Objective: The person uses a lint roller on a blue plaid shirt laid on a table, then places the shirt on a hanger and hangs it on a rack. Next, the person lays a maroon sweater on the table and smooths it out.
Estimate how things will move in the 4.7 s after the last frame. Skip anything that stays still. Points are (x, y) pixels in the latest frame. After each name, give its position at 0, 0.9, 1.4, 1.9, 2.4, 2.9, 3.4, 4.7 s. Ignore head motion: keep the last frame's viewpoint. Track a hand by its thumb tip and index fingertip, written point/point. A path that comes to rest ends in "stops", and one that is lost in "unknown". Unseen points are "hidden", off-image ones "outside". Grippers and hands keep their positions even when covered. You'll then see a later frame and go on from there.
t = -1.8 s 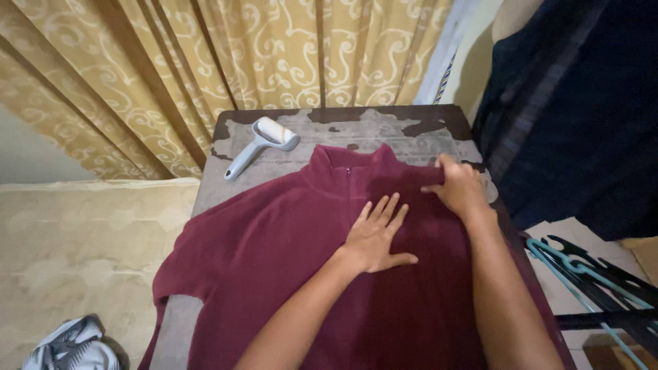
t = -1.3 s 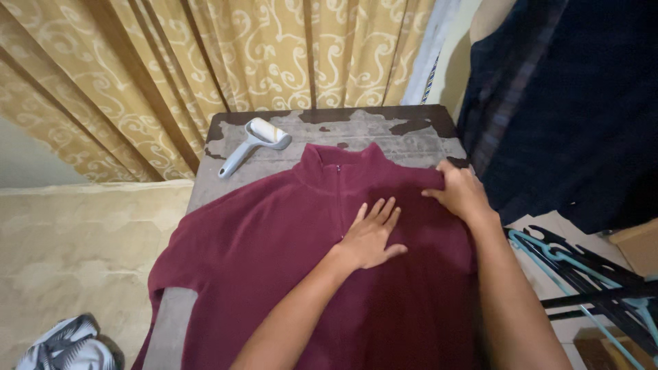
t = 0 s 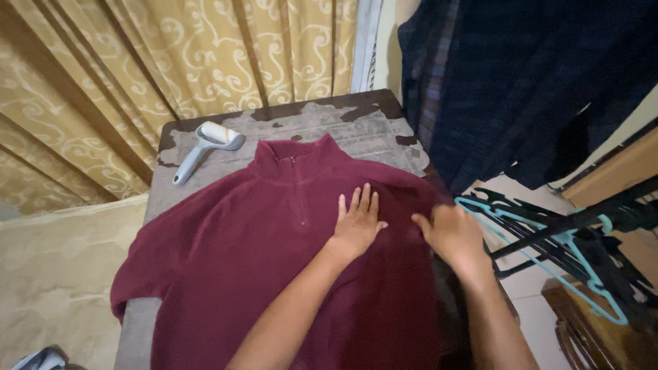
left hand: (384, 226)/(373, 195) (392, 227)/(384, 199) (406, 244)/(400, 210) (416, 254)/(417, 224) (413, 256)/(420, 228) (418, 277)/(415, 229) (417, 288)/(418, 237) (337, 284)/(331, 243)
right hand: (413, 218)/(436, 223) (428, 225)/(451, 225) (426, 248)/(436, 222) (434, 264)/(455, 256) (455, 275)/(475, 269) (466, 312)/(484, 294) (470, 332)/(502, 311) (377, 284)/(386, 248)

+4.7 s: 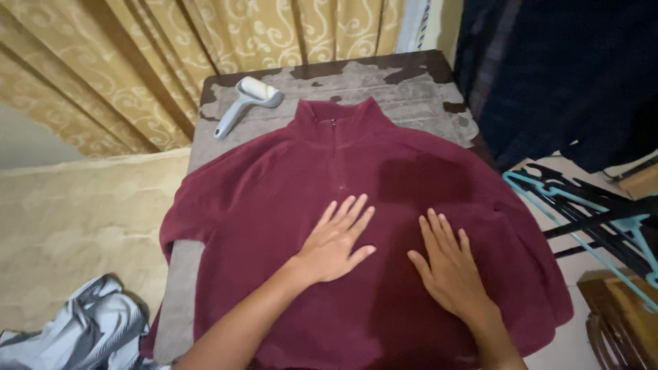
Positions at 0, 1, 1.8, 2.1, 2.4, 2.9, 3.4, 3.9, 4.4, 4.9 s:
maroon half-zip sweater: (344, 236) (344, 236) (344, 236) (344, 236) (344, 236) (344, 236) (340, 221) (341, 224) (344, 225) (351, 224)
left hand: (371, 249)/(369, 207) (305, 280)/(280, 243) (295, 247)/(284, 218) (316, 212)/(307, 178) (287, 189)/(274, 160) (307, 173)/(307, 149) (242, 157)/(235, 140) (235, 152)/(220, 137) (215, 146)/(215, 126) (283, 160)/(273, 138)
right hand: (412, 254)/(426, 219) (322, 289)/(327, 247) (346, 273)/(349, 235) (323, 212)/(325, 179) (378, 169)/(383, 142) (310, 169)/(298, 143) (307, 163)/(308, 136) (283, 179)/(279, 151) (284, 179)/(281, 148) (295, 149)/(293, 123)

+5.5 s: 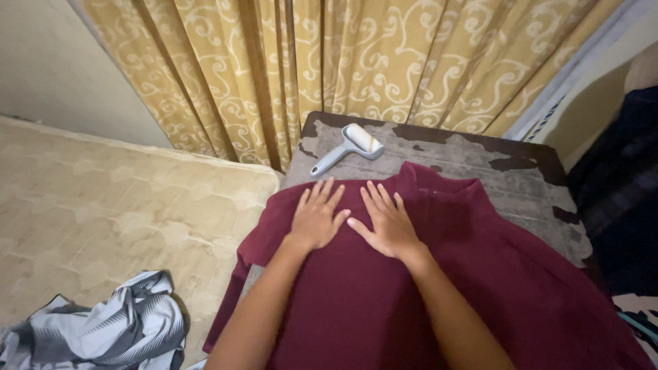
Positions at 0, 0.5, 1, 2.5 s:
left hand: (347, 211)/(340, 187) (313, 204)/(319, 187) (364, 218)/(360, 194) (366, 200)/(370, 181)
right hand: (351, 222)/(366, 189) (368, 208)/(368, 184) (381, 211)/(386, 186) (374, 196)/(377, 174)

